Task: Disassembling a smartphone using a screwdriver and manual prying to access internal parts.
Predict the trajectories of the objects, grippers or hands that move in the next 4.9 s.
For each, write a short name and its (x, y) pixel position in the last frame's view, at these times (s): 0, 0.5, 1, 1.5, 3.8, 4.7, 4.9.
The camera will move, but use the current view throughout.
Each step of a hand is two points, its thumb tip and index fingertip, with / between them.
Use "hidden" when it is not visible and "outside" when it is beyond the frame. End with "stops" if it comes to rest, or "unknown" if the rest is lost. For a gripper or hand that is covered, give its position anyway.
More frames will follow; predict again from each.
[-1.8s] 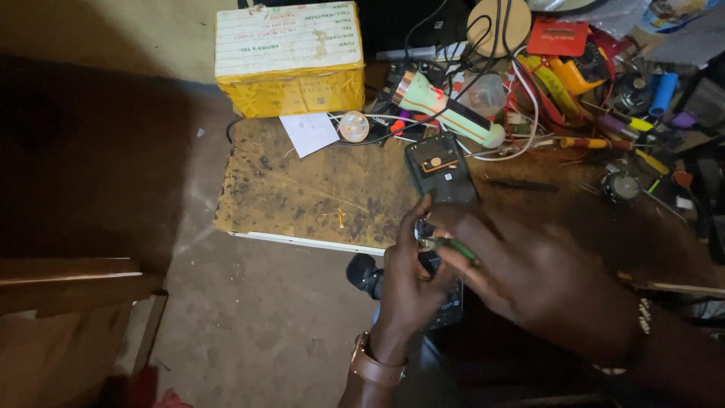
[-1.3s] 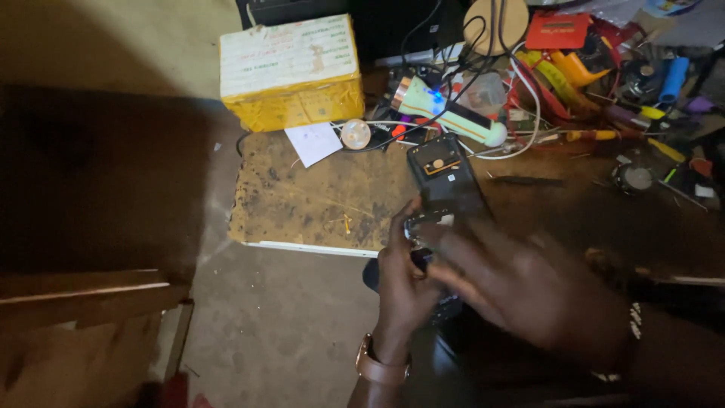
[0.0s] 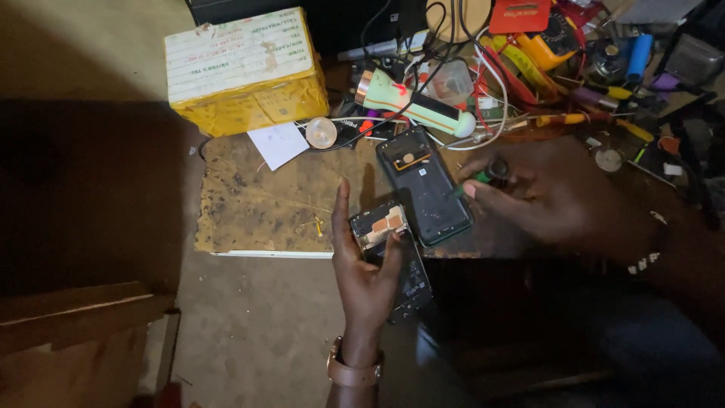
opened black smartphone: (394, 263) (394, 263) (394, 262) (396, 262) (413, 279) (390, 282) (390, 283)
green screwdriver: (483, 178) (480, 173) (478, 172) (484, 186) (508, 228) (444, 226) (440, 227)
left hand: (391, 231)/(342, 185) (390, 231)/(352, 188) (393, 230)/(366, 188) (385, 233)/(374, 206) (418, 250)/(413, 220) (384, 256)/(366, 226) (385, 256)/(367, 227)
right hand: (468, 192)/(461, 180) (465, 187)/(460, 186) (466, 185)/(462, 179) (467, 208)/(462, 187) (518, 251)/(494, 218) (447, 239)/(434, 218) (442, 242)/(429, 224)

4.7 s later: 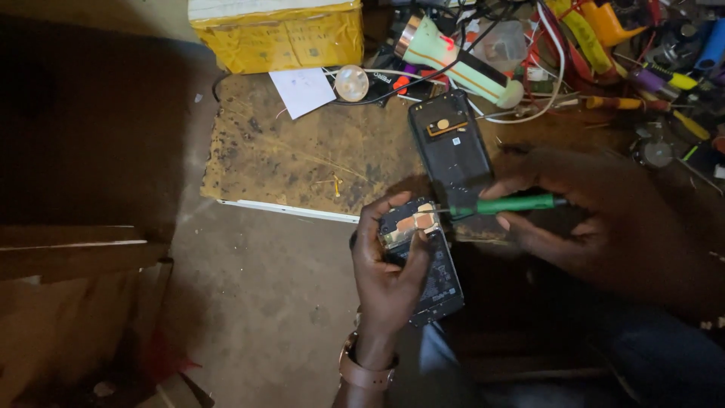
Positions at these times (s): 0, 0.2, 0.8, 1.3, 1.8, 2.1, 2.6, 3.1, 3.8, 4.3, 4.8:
opened black smartphone: (423, 261) (423, 261) (425, 262) (424, 263) (424, 262) (424, 262) (422, 255) (424, 258) (426, 262) (452, 257) (450, 260)
green screwdriver: (498, 206) (494, 207) (495, 207) (493, 208) (493, 208) (492, 209) (463, 232) (459, 227) (483, 226) (512, 202) (496, 207)
left hand: (418, 232)/(404, 197) (420, 232)/(405, 198) (421, 232)/(408, 200) (420, 234)/(409, 199) (419, 232)/(407, 199) (420, 232)/(407, 199) (427, 231)/(416, 190) (430, 235)/(412, 204) (428, 240)/(413, 205) (455, 227)/(432, 197) (458, 223)/(437, 191)
right hand: (499, 222)/(489, 196) (493, 224)/(482, 202) (496, 222)/(482, 203) (496, 223)/(483, 205) (496, 223)/(481, 204) (496, 222)/(482, 205) (483, 261)/(453, 234) (465, 252)/(453, 220) (470, 254)/(458, 196) (486, 214)/(474, 171) (496, 221)/(479, 192)

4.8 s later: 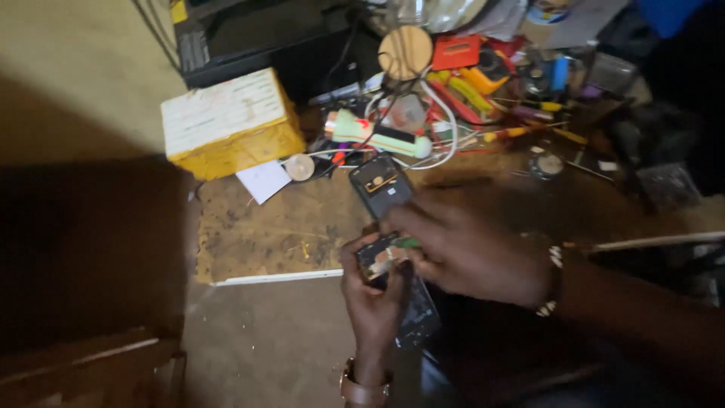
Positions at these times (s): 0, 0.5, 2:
green screwdriver: (408, 243) (422, 242) (491, 121)
right hand: (413, 252)/(390, 234) (410, 258)/(404, 229) (503, 149)/(481, 119)

